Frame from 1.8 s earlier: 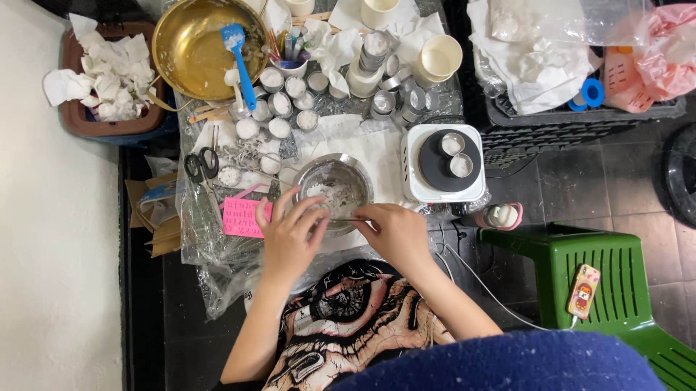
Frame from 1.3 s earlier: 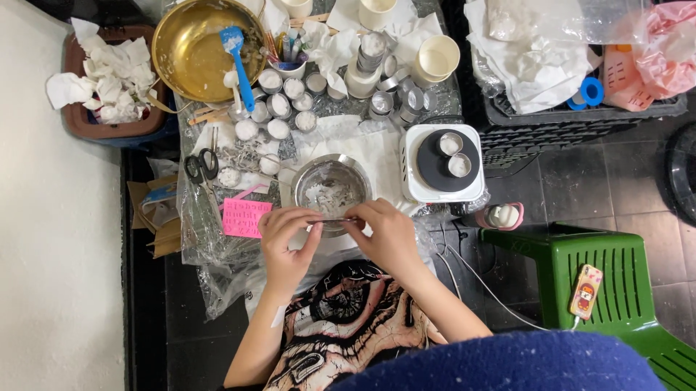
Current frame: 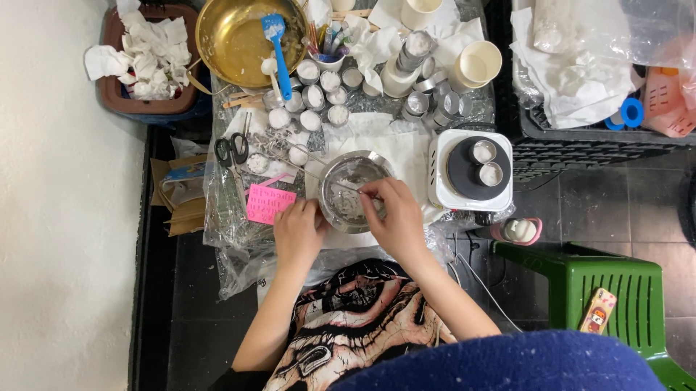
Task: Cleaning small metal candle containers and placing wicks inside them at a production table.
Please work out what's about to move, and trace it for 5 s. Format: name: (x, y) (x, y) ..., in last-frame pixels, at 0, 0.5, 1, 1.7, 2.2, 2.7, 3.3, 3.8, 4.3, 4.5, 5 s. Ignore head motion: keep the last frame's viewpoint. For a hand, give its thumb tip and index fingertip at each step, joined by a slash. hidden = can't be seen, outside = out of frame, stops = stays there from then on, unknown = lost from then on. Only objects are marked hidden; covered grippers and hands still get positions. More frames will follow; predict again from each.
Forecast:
thin metal pick with pink end: (350, 189) hidden hidden (500, 173) (510, 172) (510, 169) (523, 175) (519, 186) stops
left hand: (324, 222)/(316, 209) (261, 214)/(254, 212) (274, 219)/(258, 211) (366, 225)/(326, 173) (388, 230)/(337, 167) (387, 229)/(337, 166) (388, 229)/(339, 165) (388, 229)/(343, 167) stops
right hand: (363, 198)/(365, 191) (322, 220)/(305, 193) (282, 225)/(262, 196) (509, 173)/(498, 170) (525, 169)/(514, 169) (528, 171)/(517, 169) (548, 183)/(534, 181) (542, 189)/(528, 189) (542, 188)/(530, 188) (543, 188)/(529, 189) (536, 187)/(524, 187)

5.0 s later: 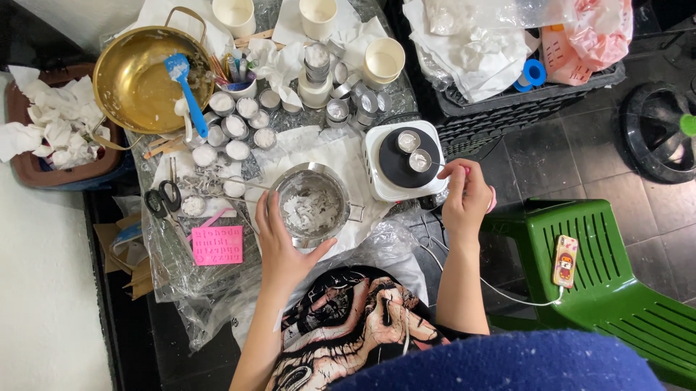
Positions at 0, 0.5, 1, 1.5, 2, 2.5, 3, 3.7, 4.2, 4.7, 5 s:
thin metal pick with pink end: (444, 165) (445, 168) (443, 171) (435, 153) (434, 158) (433, 157) (432, 155) (335, 221) (334, 219) (302, 231) (287, 237)
left hand: (334, 239)/(274, 192) (334, 240)/(275, 193) (333, 239)/(273, 193) (333, 240)/(272, 194) (333, 240)/(273, 193) (332, 239)/(273, 193) (334, 240)/(273, 195) (229, 235)/(226, 232) (217, 222)/(209, 219) (295, 243)/(302, 230) (284, 230)/(290, 229)
right hand: (460, 165)/(451, 167) (462, 167)/(453, 170) (454, 170)/(445, 171) (444, 152)/(435, 151) (446, 154)/(436, 156) (438, 152)/(429, 153) (447, 152)/(439, 153) (343, 216)/(336, 214) (346, 214)/(339, 212) (318, 233)/(306, 224) (296, 252)/(285, 239)

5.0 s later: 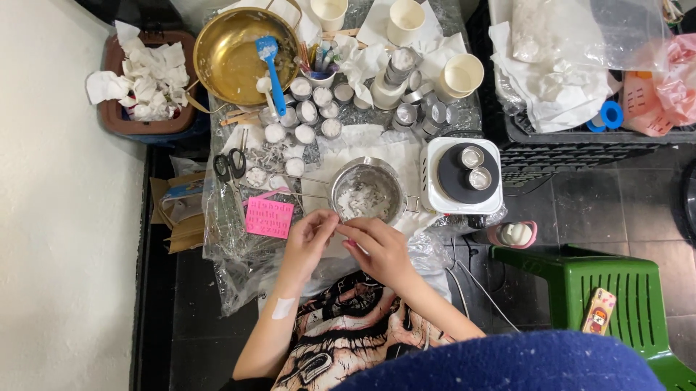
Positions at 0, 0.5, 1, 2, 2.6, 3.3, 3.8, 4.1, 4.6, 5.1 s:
small metal candle tin: (472, 156) (472, 156) (472, 156) (472, 156) (472, 156) (415, 174) (367, 195) (363, 190) (363, 185) (361, 181)
thin metal pick with pink end: (337, 226) (212, 145) (243, 131) (330, 204) (341, 208) (324, 201) (300, 201) (306, 201) (315, 202) (330, 202)
metal tweezers: hidden hidden hidden (501, 169) (482, 167) (432, 183) (384, 196) (380, 193) (382, 187) (379, 187)
left hand: (333, 220)/(337, 220) (227, 160)/(236, 168) (250, 136)/(244, 135) (322, 214)/(323, 228) (334, 217)/(332, 221) (334, 216)/(332, 219) (321, 214)/(322, 217) (303, 213)/(308, 216) (310, 211)/(312, 213) (324, 209)/(328, 207)
right hand: (345, 241)/(340, 226) (346, 230)/(340, 217) (355, 225)/(354, 213) (498, 171)/(505, 165) (484, 168)/(483, 166) (438, 183)/(439, 180) (391, 197)/(388, 194) (390, 193)/(385, 195) stops

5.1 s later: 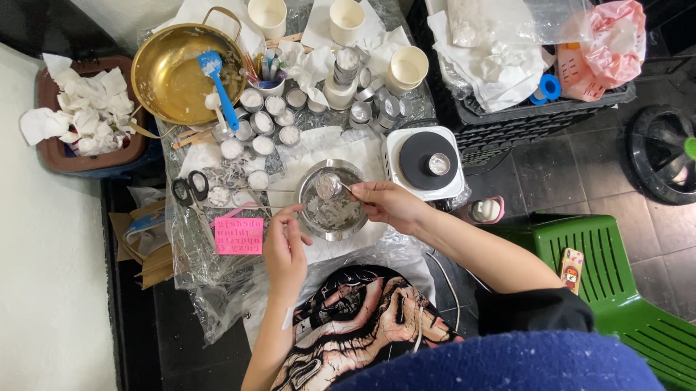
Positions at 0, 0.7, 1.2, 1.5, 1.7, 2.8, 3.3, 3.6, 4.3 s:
small metal candle tin: (327, 185) (353, 147) (367, 102) stops
small metal candle tin: (439, 164) (439, 164) (439, 164) (439, 164) (439, 164) (438, 165) (436, 165) (436, 165) (383, 185)
metal tweezers: (346, 188) (371, 154) (384, 101) (392, 103) (435, 137) (449, 170) (446, 172) (447, 171) (397, 194)
right hand: (356, 188)/(350, 197) (376, 159)/(370, 160) (384, 106)/(387, 102) (395, 108)/(397, 103) (432, 139)/(437, 137) (450, 173)/(453, 170) (447, 175)/(451, 172) (447, 173)/(451, 171) (414, 193)/(404, 186)

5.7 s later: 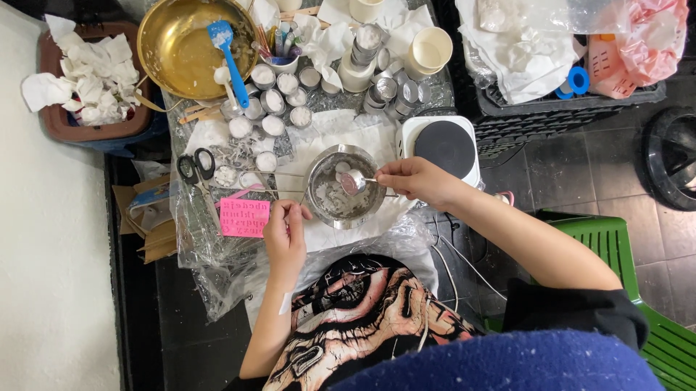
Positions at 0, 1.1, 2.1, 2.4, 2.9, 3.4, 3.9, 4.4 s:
small metal candle tin: (352, 181) (358, 188) (398, 75) (396, 71) hidden hidden hidden hidden
metal candle tin with wax residue: (368, 38) (368, 38) (368, 38) (368, 38) (362, 42) (380, 72) (358, 173) (356, 167)
thin metal pick with pink end: (272, 195) (273, 193) (270, 199) (271, 200) (283, 189) (279, 188) (283, 204) (287, 201)
metal tweezers: (371, 180) (374, 187) (415, 77) (419, 74) (368, 26) (410, 61) (376, 171) (378, 163)
left hand: (296, 207)/(299, 212) (302, 208)/(304, 212) (267, 203)/(271, 203) (268, 199)/(268, 200) (281, 203)/(281, 205) (278, 204)/(276, 205) (289, 219)/(282, 224) (297, 210)/(285, 211)
right hand: (380, 179)/(375, 185) (385, 184)/(379, 184) (418, 80)/(424, 75) (408, 85)/(429, 85) (358, 60)/(380, 37) (376, 90)/(387, 65) (362, 190)/(370, 168) (358, 184)/(358, 152)

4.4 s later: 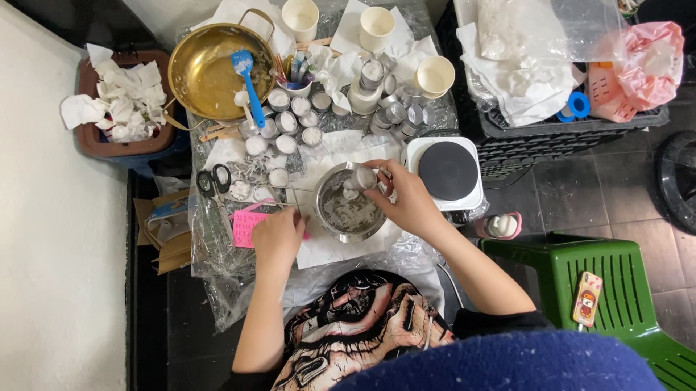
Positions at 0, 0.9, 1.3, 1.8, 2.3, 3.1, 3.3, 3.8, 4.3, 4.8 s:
metal candle tin with wax residue: (364, 178) (248, 210) (260, 211) (268, 211) (275, 214) (279, 212) (279, 213) (285, 212) (300, 210) (296, 210)
metal tweezers: (385, 176) (309, 197) (282, 205) (328, 131) (322, 131) (304, 132) (302, 134) hidden hidden hidden
left hand: (307, 221)/(296, 221) (257, 220)/(238, 201) (267, 220)/(254, 197) (275, 221)/(262, 199) (285, 224)/(270, 201) (288, 224)/(274, 200) (288, 224)/(274, 201) (295, 221)/(281, 198) (309, 221)/(295, 196) (306, 221)/(293, 196)
right hand: (365, 195)/(366, 165) (309, 249)/(315, 240) (301, 221)/(305, 216) (344, 131)/(335, 128) (331, 128)/(330, 130) (313, 145)/(311, 147) (315, 146)/(319, 147) (343, 176)/(344, 175) (354, 125)/(353, 129) (344, 126)/(346, 130)

